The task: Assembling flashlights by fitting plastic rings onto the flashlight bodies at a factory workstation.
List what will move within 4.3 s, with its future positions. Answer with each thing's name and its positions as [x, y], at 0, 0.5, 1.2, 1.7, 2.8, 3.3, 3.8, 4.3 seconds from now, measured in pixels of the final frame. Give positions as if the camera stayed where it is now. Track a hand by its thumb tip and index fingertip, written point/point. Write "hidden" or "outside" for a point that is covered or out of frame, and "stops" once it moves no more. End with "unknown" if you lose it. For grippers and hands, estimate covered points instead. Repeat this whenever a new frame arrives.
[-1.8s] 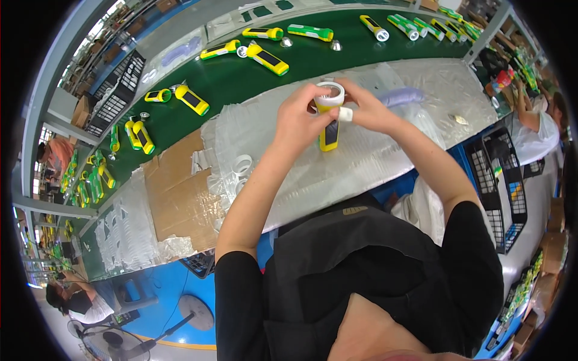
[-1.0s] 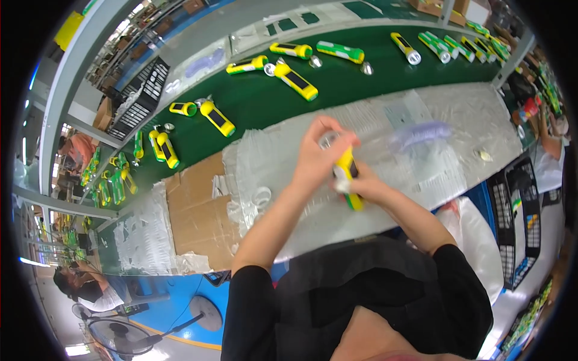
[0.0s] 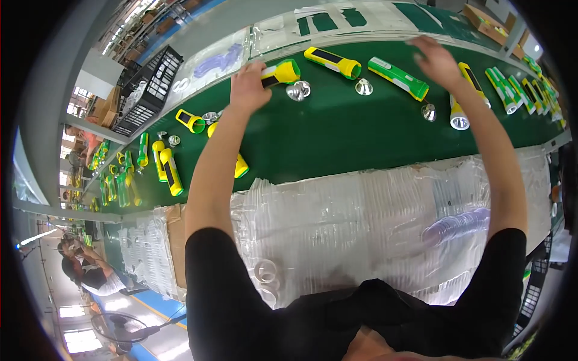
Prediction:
yellow and green flashlight: [274, 76] [282, 72] [193, 258] [182, 257] stops
yellow and green flashlight: [333, 62] [333, 63] [216, 259] [207, 257] stops
yellow and green flashlight: [398, 79] [398, 79] [398, 79] [398, 79] [350, 247] [350, 231] [349, 326] [389, 350]
yellow and green flashlight: [171, 171] [171, 171] [171, 171] [171, 171] [191, 252] stops
left hand: [269, 87]/[267, 62] [284, 79]/[274, 67] [195, 251]/[185, 224] [178, 183]/[163, 174] [198, 263]/[179, 250] [289, 240]/[280, 221] [327, 258]/[344, 248] [389, 330]/[410, 312]
right hand: [421, 61]/[413, 44] [353, 79]/[360, 60] [239, 232]/[211, 234] [315, 111]/[310, 89] [372, 224]/[349, 223] [336, 216]/[355, 200] [333, 313]/[335, 284] [379, 317]/[379, 292]

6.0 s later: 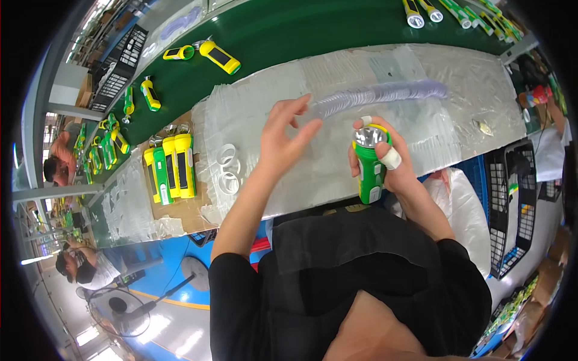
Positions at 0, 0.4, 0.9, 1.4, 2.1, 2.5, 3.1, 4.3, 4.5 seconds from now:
yellow and green flashlight: [371, 165] [302, 192] [280, 197] [270, 165] [280, 153] [280, 161] [293, 156] [296, 156] [299, 154]
white plastic ring: [227, 153] [227, 153] [227, 153] [227, 153] [255, 131] [272, 136] [300, 128] [299, 120] [302, 120]
left hand: [317, 128]/[309, 97] [283, 178]/[295, 150] [262, 175]/[279, 144] [237, 160]/[223, 136] [273, 157]/[263, 131] [282, 163]/[277, 130] [314, 146]/[304, 123] [320, 134]/[305, 119] [320, 136]/[305, 119]
right hand: [384, 143]/[354, 124] [293, 177]/[287, 157] [272, 173]/[266, 153] [269, 160]/[264, 135] [270, 145]/[262, 121] [290, 154]/[274, 106] [318, 145]/[312, 119] [313, 127]/[325, 88] [326, 122]/[332, 89]

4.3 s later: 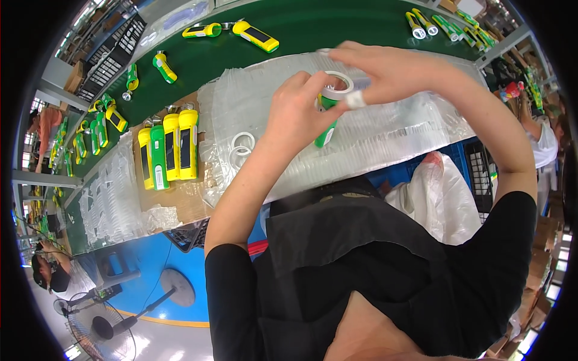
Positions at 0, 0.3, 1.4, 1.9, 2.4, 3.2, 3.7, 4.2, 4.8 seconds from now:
yellow and green flashlight: [327, 119] [327, 119] [330, 122] [330, 120] [328, 122] [334, 26] [380, 16] stops
yellow and green flashlight: [256, 36] [256, 36] [256, 36] [256, 36] [256, 36] [266, 25] [287, 32] [333, 125] [358, 142]
white plastic ring: [336, 85] [337, 87] [340, 86] [340, 81] [336, 86] [363, 23] [390, 26] stops
left hand: [344, 105]/[336, 88] [344, 106]/[336, 88] [344, 105]/[337, 85] [348, 103]/[340, 82] [343, 103]/[334, 83] [301, 37]/[286, 20] [302, 41]/[295, 41] [315, 92]/[316, 78] [345, 114]/[338, 91]
right hand: [342, 96]/[350, 68] [349, 95]/[353, 70] [342, 99]/[352, 73] [350, 95]/[352, 73] [338, 93]/[335, 71] [364, 20]/[363, 20] [340, 27]/[346, 29] [328, 123]/[309, 119] [348, 121]/[335, 109]

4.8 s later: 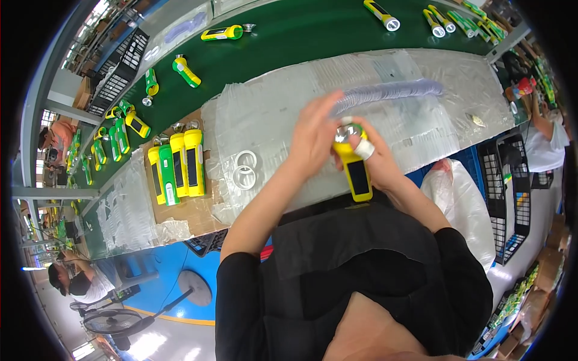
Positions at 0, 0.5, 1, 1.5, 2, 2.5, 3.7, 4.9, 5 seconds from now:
yellow and green flashlight: [355, 165] [357, 155] [301, 183] [288, 137] [303, 137] [320, 137] [325, 145] [320, 50] [321, 41]
white plastic ring: [244, 177] [244, 177] [244, 177] [239, 181] [284, 111] [323, 105] [332, 108] [333, 40] [335, 31]
left hand: [347, 127]/[339, 102] [324, 125]/[322, 97] [304, 157]/[315, 137] [257, 178]/[243, 154] [296, 135]/[289, 113] [328, 132]/[325, 104] [346, 122]/[338, 100] [327, 71]/[315, 47] [325, 61]/[315, 37]
right hand: [350, 136]/[337, 122] [355, 132]/[336, 120] [305, 151]/[292, 144] [291, 122]/[283, 103] [294, 124]/[284, 103] [340, 119]/[325, 92] [342, 107]/[353, 86] [333, 40]/[332, 41] [334, 31]/[333, 33]

